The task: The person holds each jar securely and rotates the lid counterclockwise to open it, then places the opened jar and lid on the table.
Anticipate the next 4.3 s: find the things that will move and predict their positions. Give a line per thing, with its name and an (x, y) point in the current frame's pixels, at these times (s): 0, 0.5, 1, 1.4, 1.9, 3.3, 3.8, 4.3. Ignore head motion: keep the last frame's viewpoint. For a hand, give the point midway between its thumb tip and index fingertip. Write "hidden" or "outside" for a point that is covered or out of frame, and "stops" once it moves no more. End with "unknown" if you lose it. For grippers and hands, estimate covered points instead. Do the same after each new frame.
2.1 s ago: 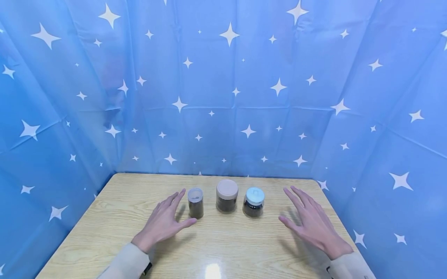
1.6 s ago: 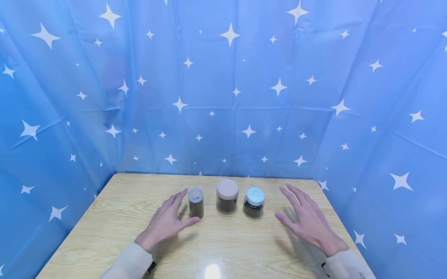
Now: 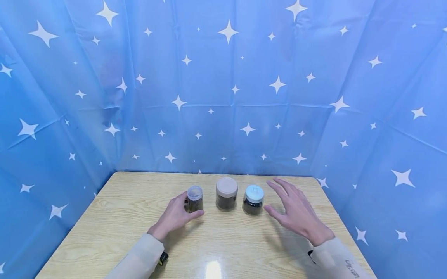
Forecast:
right hand: (272, 194) (268, 193) (264, 193) (260, 192) (258, 191) (251, 194) (248, 195) (246, 195)

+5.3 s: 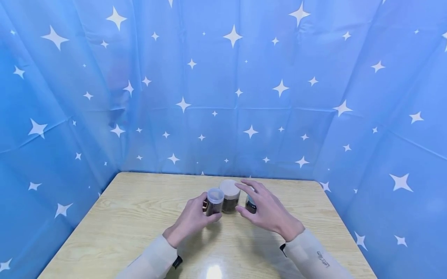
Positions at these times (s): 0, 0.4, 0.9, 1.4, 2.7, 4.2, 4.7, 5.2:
slim clear jar with dark contents: (214, 207) (218, 207) (222, 209) (223, 209) (226, 212) (228, 214) stops
small translucent lid: (216, 195) (219, 195) (224, 196) (227, 196) (230, 199) stops
left hand: (223, 208) (227, 209) (232, 209) (235, 209) (240, 209) (242, 211) stops
right hand: (241, 196) (237, 195) (232, 194) (228, 196) (228, 199) (229, 201) stops

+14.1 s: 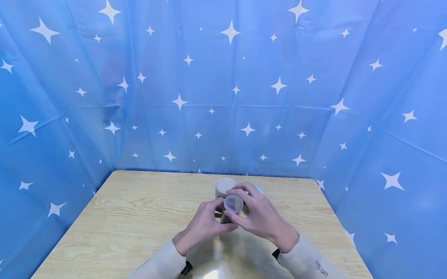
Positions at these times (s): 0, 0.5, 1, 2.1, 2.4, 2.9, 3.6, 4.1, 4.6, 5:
right hand: (232, 204) (230, 205) (232, 207) (234, 212) (234, 213) (234, 212) (231, 206) (233, 209) stops

